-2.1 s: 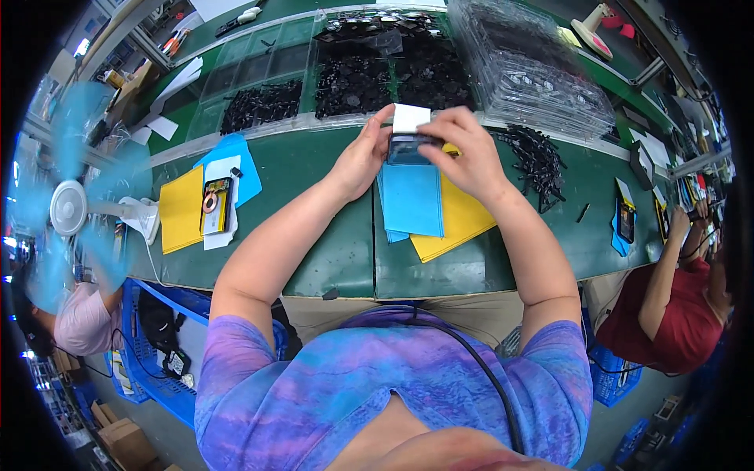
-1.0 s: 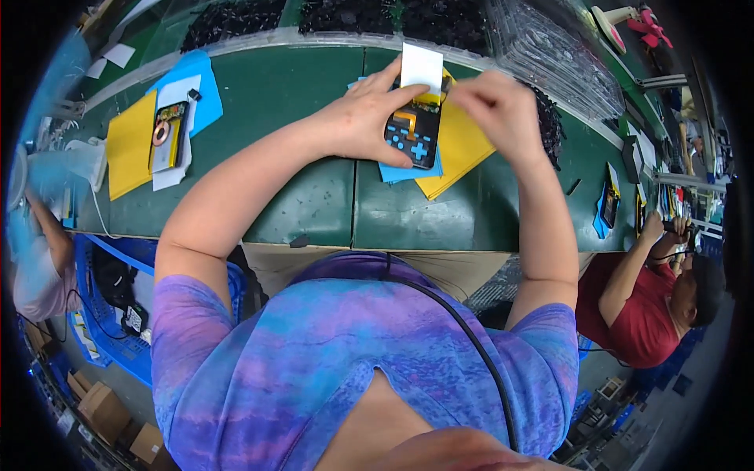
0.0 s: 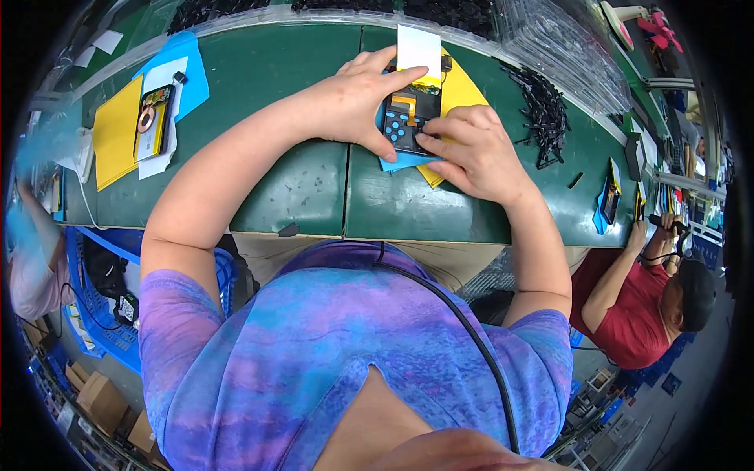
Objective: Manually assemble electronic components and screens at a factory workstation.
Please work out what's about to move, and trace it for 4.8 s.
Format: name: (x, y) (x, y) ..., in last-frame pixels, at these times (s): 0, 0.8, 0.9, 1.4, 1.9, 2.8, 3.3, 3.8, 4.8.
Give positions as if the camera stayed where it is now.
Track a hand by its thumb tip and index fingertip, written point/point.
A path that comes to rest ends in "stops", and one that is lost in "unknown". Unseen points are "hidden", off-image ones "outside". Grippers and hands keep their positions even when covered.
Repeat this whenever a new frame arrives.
black device housing with attached silver battery: (412, 118) (416, 114) (421, 113) (424, 114) (420, 111) (415, 101) (407, 101) (408, 97) (415, 105)
black directional button piece: (421, 140) (427, 136) (432, 129) stops
black four-button piece: hidden hidden hidden outside (447, 83) (407, 118) stops
left hand: (378, 148)/(428, 69) (397, 146)/(423, 65) (397, 145)/(422, 66) (402, 148)/(423, 70) (401, 145)/(420, 65) (402, 137)/(416, 51) (401, 137)/(417, 50) (394, 135)/(410, 48) (387, 139)/(400, 88)
right hand: (435, 165)/(425, 142) (433, 133)/(426, 106) (418, 58)/(416, 42) outside (447, 99)/(455, 99) (421, 125)/(419, 119) (421, 132)/(412, 122) (424, 150)/(412, 127) (539, 95)/(542, 93)

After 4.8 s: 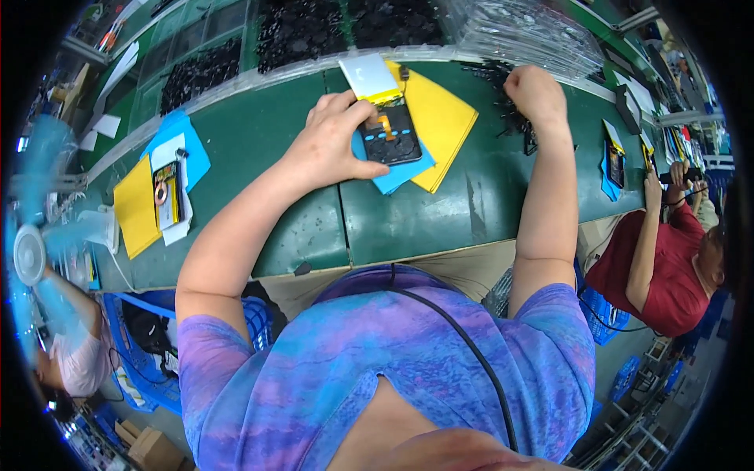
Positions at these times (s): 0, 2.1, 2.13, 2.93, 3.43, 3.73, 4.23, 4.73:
clear plastic tray: (530, 21) (530, 21) (530, 21) (530, 21) (530, 21) (530, 21) outside outside
left hand: (374, 169)/(371, 119) (380, 168)/(390, 110) (379, 168)/(390, 109) (379, 168)/(385, 105) (379, 167)/(384, 105) (379, 170)/(383, 110) (372, 172)/(386, 126) (373, 174)/(368, 105)
right hand: (509, 81)/(512, 79) (405, 128)/(407, 126) (404, 129)/(405, 127) (402, 123)/(401, 121) (409, 140)/(400, 137) (403, 149)/(389, 139) (512, 34)/(511, 17) (560, 11)/(562, 3)

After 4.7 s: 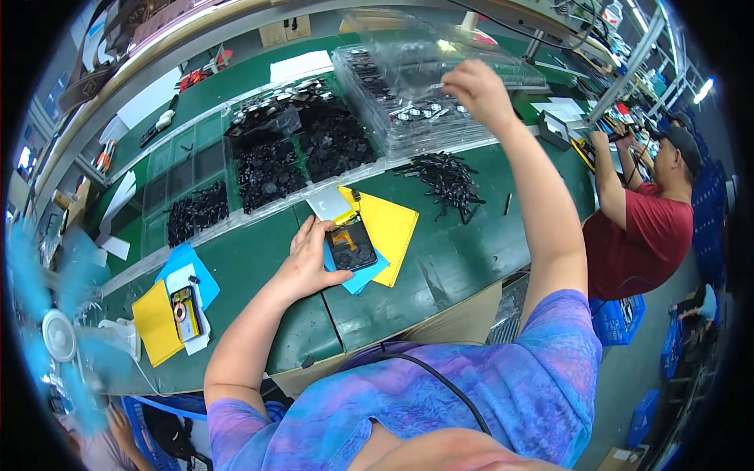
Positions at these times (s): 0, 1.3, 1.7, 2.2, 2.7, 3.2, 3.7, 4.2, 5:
clear plastic tray: (442, 53) (550, 417) (560, 396) (514, 399) (491, 384) (506, 374) (520, 371) (514, 367) (541, 343)
black waist bag: hidden hidden hidden (552, 336) (550, 326) (552, 327) (590, 321) (619, 318) (622, 325)
left hand: (346, 277)/(329, 225) (326, 246)/(326, 208) (506, 359)/(490, 350) (466, 359)/(468, 357) (449, 367)/(440, 357) (466, 357)/(460, 342) (490, 341)/(486, 319) (494, 339)/(497, 326) (510, 324)/(504, 314)
right hand: (447, 91)/(446, 83) (623, 454)/(617, 459) (621, 418)/(616, 420) (551, 379)/(568, 367) (518, 328)/(547, 336) (538, 343)/(549, 338) (590, 337)/(598, 332) (626, 333)/(634, 328) (634, 335)/(640, 327)

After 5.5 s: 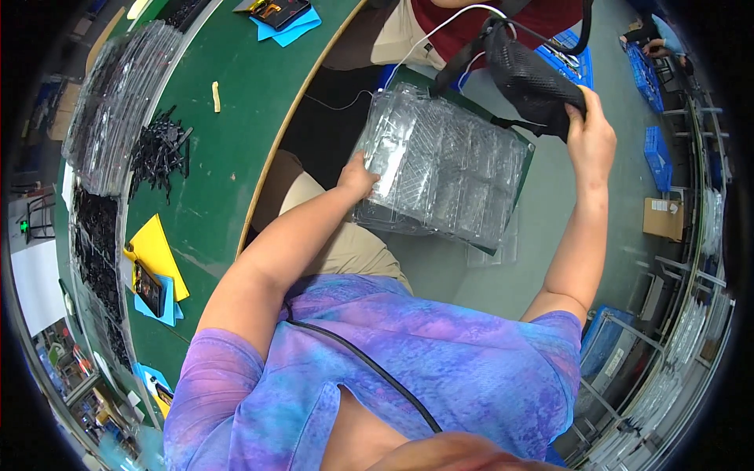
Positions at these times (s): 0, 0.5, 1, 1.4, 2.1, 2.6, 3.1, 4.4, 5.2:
clear plastic tray: (442, 165) (440, 164) (439, 159) (436, 157) (361, 201) (361, 201) (361, 201) hidden hidden
black waist bag: (530, 82) (458, 143) (418, 165) (418, 165) (418, 165) (418, 165) hidden hidden hidden
circuit board with white pads and red wire: hidden hidden hidden hidden hidden hidden (107, 107) (112, 271) (102, 301)
stack of yellow cloths: (154, 250) (154, 250) (154, 250) (154, 250) (154, 250) (154, 250) (154, 250) (154, 250) (162, 278)
left hand: (382, 180)/(365, 150) (381, 191)/(366, 156) (379, 204)/(391, 170) (368, 194)/(383, 164) (419, 208)/(422, 175) (234, 315)/(214, 291) (163, 313)/(148, 304) (111, 285)/(111, 266) (95, 300)/(98, 296)
right hand: (572, 103)/(579, 86) (487, 152)/(492, 135) (502, 163)/(514, 161) (502, 196)/(524, 194) (527, 115)/(553, 114) (106, 135)/(115, 113) (94, 108)/(103, 97) (114, 266)/(106, 265) (157, 258)/(149, 262)

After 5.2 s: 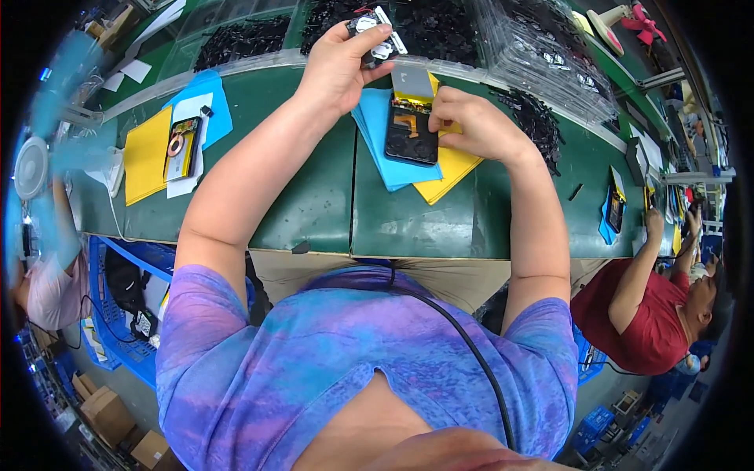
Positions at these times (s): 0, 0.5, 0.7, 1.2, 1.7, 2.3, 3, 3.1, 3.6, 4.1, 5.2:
black device housing with attached silver battery: (411, 131) (373, 135) (373, 140) (378, 137) stops
circuit board with white pads and red wire: (377, 38) (344, 87) (345, 95) (367, 92) (376, 94) (370, 96) (367, 100) (368, 100) (370, 102) (371, 104) (377, 113)
stack of blue cloths: (395, 166) (351, 158) (349, 160) (357, 162) stops
stack of yellow cloths: (450, 165) (400, 188) (398, 189) (395, 183) stops
left hand: (384, 26)/(380, 29) (354, 80)/(354, 74) (350, 93)/(353, 84) (358, 103)/(356, 99) (369, 108)/(366, 104) (367, 108)/(369, 100) (366, 109)/(368, 97) (366, 109)/(368, 97) (368, 113)/(370, 103) (370, 115)/(371, 107) (377, 119)/(372, 105)
right hand: (446, 138)/(440, 127) (395, 147)/(390, 133) (391, 137)/(385, 127) (389, 129)/(388, 122) (394, 117)/(396, 112) (390, 106)/(393, 104) (387, 109)/(391, 108) (387, 110)/(391, 109) (387, 109)/(392, 109) (389, 115)/(391, 109) (385, 115)/(400, 101)

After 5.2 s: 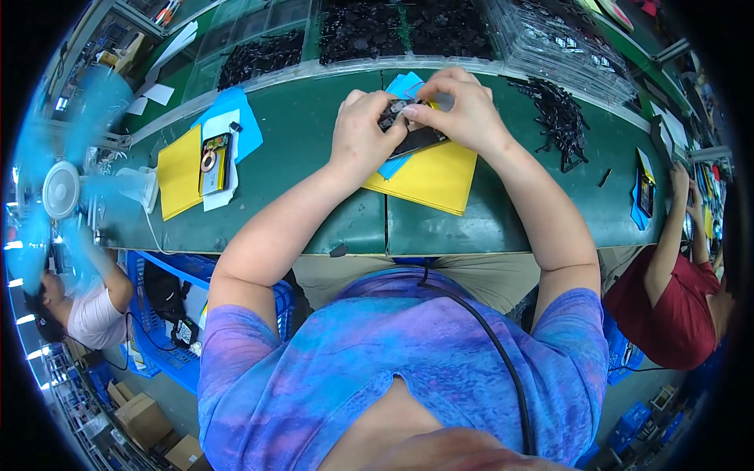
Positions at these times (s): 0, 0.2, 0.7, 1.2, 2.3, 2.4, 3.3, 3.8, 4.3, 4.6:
black device housing with attached silver battery: (418, 135) (418, 135) (404, 138) (446, 148) stops
circuit board with white pads and red wire: (401, 114) (406, 117) (426, 136) (446, 136) (424, 113) stops
stack of blue cloths: (394, 165) (394, 165) (392, 165) (427, 182) (449, 179) stops
stack of yellow cloths: (432, 177) (432, 177) (437, 182) (483, 174) (469, 195) stops
left hand: (401, 120)/(394, 107) (408, 126)/(407, 102) (378, 161)/(381, 134) (417, 185)/(418, 168) (424, 185)/(422, 167) (423, 186)/(425, 167) (418, 184)/(425, 171) (416, 185)/(423, 174) (419, 185)/(425, 173) (422, 186)/(426, 171)
right hand: (408, 116)/(421, 101) (404, 120)/(421, 110) (449, 145)/(450, 123) (471, 142)/(460, 125) (461, 151)/(460, 148) (461, 152)/(459, 146) (467, 153)/(459, 146) stops

